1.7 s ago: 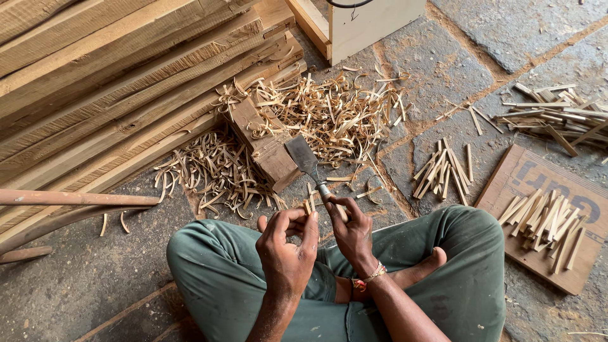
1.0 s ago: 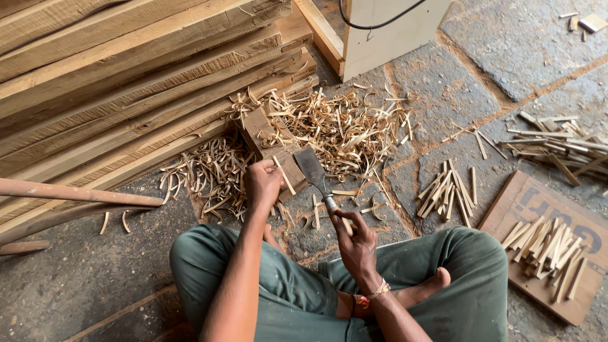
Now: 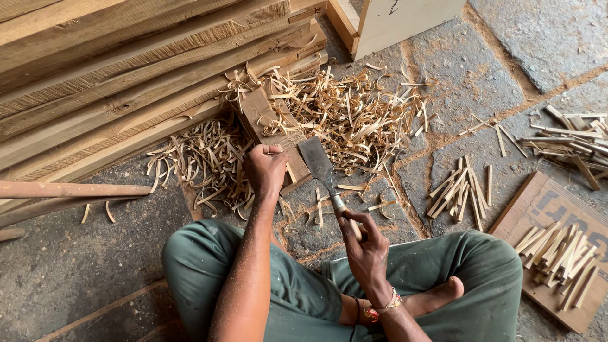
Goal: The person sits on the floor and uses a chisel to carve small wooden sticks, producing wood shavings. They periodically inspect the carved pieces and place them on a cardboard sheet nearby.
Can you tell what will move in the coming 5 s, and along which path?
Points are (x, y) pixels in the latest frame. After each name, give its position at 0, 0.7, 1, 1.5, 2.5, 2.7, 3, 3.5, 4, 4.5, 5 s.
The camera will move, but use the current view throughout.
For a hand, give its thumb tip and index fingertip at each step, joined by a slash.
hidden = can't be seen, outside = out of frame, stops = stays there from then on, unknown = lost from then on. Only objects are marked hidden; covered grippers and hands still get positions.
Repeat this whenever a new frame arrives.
wide chisel with wooden handle: (333, 190) (333, 190) (338, 189) (336, 230) (327, 189) (340, 220) (338, 227) (320, 189) (350, 205) (344, 208) (342, 208)
small wooden stick: (289, 169) (287, 164) (290, 162) (290, 162) (290, 162) (290, 162) (290, 162) (287, 158) (284, 154) (260, 157) (291, 164)
left hand: (284, 158)/(278, 153) (287, 155)/(283, 159) (290, 139)/(286, 149) (368, 233)/(352, 226) (349, 188)/(347, 171) (369, 227)/(349, 227) (367, 223)/(359, 215) (342, 171)/(351, 146) (303, 163)/(301, 167) (267, 162)/(264, 167) (304, 165)/(296, 158)
right hand: (344, 222)/(345, 214) (342, 224)/(345, 213) (351, 223)/(353, 208) (360, 269)/(360, 250) (343, 226)/(340, 214) (368, 263)/(364, 247) (361, 262)/(360, 255) (332, 206)/(333, 204) (369, 242)/(368, 229) (359, 240)/(359, 230) (353, 238)/(352, 229)

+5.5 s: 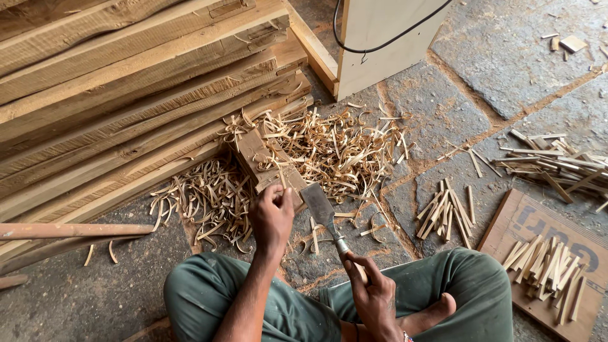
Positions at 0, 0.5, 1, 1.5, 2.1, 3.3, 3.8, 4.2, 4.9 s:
wide chisel with wooden handle: (336, 236) (337, 236) (334, 255) (320, 235) (339, 241) (333, 226) (334, 227) (334, 244) (316, 229)
left hand: (286, 192)/(283, 196) (281, 184)/(276, 192) (360, 248)/(351, 238) (348, 227)/(342, 205) (364, 245)/(352, 235) (286, 189)/(283, 194) (283, 191)/(282, 199) (321, 214)/(323, 212) (338, 206)/(337, 183)
right hand: (350, 265)/(348, 257) (352, 266)/(350, 257) (358, 287)/(354, 273) (334, 260)/(335, 262) (365, 275)/(363, 265) (351, 253)/(349, 245) (350, 256)/(350, 247) (359, 278)/(356, 264) (332, 254)/(332, 256)

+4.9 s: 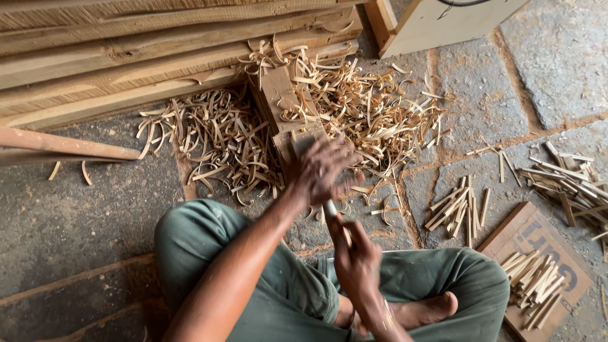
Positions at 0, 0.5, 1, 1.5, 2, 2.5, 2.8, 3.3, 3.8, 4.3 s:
wide chisel with wooden handle: (325, 197) (342, 208) (329, 214) (328, 187) (330, 190) (299, 187) (286, 182) (295, 184) (362, 183) (373, 200)
small wooden stick: (294, 140) (294, 140) (294, 140) (297, 135) (300, 131) (396, 195) (443, 195) (410, 222) (359, 262) (404, 314)
left hand: (357, 179)/(356, 151) (370, 209)/(367, 187) (370, 217)/(365, 193) (344, 154)/(338, 149) (296, 138)/(289, 139) (376, 187)/(374, 179) (427, 193)/(422, 191) (355, 196)/(350, 188) (341, 244)/(335, 232) (402, 294)/(392, 277)
right hand: (339, 227)/(337, 228) (358, 250)/(355, 239) (347, 251)/(346, 251) (344, 209)/(340, 203) (341, 222)/(341, 214) (300, 224)/(310, 216) (288, 221)/(293, 221) (295, 208)/(300, 207) (345, 201)/(366, 191) (421, 291)/(433, 268)

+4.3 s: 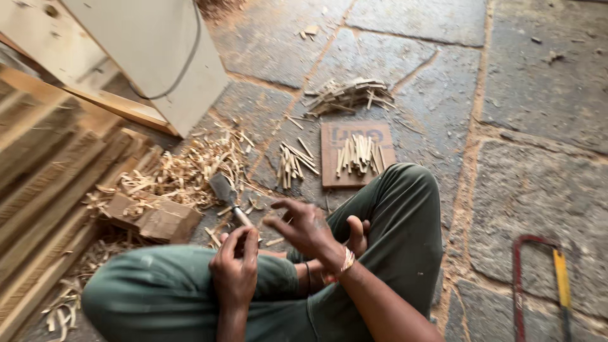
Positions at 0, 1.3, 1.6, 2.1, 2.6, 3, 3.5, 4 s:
small wooden stick: (237, 237) hidden (346, 166) (341, 159) (341, 160) hidden hidden hidden
left hand: (254, 232)/(250, 230) (333, 184)/(325, 182) (347, 169)/(345, 165) (342, 169)/(344, 156) (338, 168)/(341, 158) (289, 172)/(285, 171) (287, 172)/(281, 173) (337, 171)/(338, 163)
right hand: (266, 221)/(273, 204) (381, 187)/(389, 186) (369, 168)/(373, 166) (345, 174)/(346, 170) (343, 176)/(343, 171) (371, 175)/(378, 174) (375, 186)/(383, 186) (341, 176)/(337, 171)

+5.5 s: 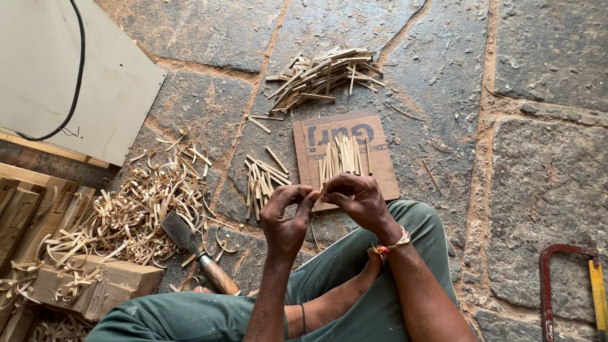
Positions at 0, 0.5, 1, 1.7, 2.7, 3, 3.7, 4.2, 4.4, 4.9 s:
wide chisel with wooden handle: (200, 255) (200, 255) (200, 255) (200, 255) (200, 255) (200, 255) (200, 255) (200, 255) (208, 241) (226, 235)
small wooden stick: (309, 195) (298, 198) (306, 197) (293, 186) (303, 218) (284, 268) hidden outside outside outside
small wooden stick: (322, 193) (321, 192) (319, 192) (323, 192) (317, 192) (308, 197) outside (176, 303) (159, 297) (128, 285)
left hand: (315, 196)/(311, 190) (321, 197)/(317, 188) (319, 196)/(320, 188) (298, 192)/(304, 179) (317, 199)/(313, 189) (305, 199)/(303, 193) outside (152, 298)/(159, 300) (138, 276)/(142, 285) (138, 276)/(139, 281)
right hand: (326, 198)/(326, 192) (321, 200)/(324, 193) (319, 204)/(319, 191) (321, 198)/(322, 194) (317, 203)/(316, 201) (309, 209)/(307, 198) (215, 320)/(186, 330) (193, 299)/(183, 277) (226, 279)/(221, 249) (247, 266)/(250, 242)

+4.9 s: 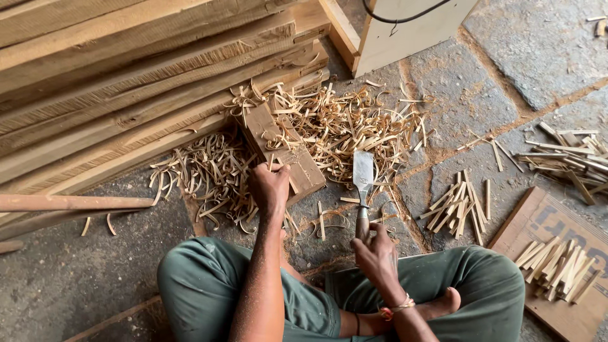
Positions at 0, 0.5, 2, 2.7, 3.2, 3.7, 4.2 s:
wide chisel with wooden handle: (363, 202) (369, 210) (350, 247) (332, 223) (315, 198) (338, 211) (333, 211)
small wooden stick: (283, 169) (267, 176) (267, 176) (267, 176) (267, 176) (274, 170) (308, 192)
small wooden stick: (271, 163) (247, 177) hidden (316, 249) stops
left hand: (285, 166)/(280, 169) (252, 177)/(256, 181) (385, 243)/(371, 229) (360, 217)/(367, 179) (340, 169)/(340, 141) (296, 170)/(290, 178) (318, 172)/(313, 164)
right hand: (358, 242)/(372, 227) (374, 249)/(385, 231) (372, 278)/(374, 269) (346, 249)/(345, 246) (328, 220)/(327, 214) (350, 239)/(350, 227) (344, 235)/(342, 230)

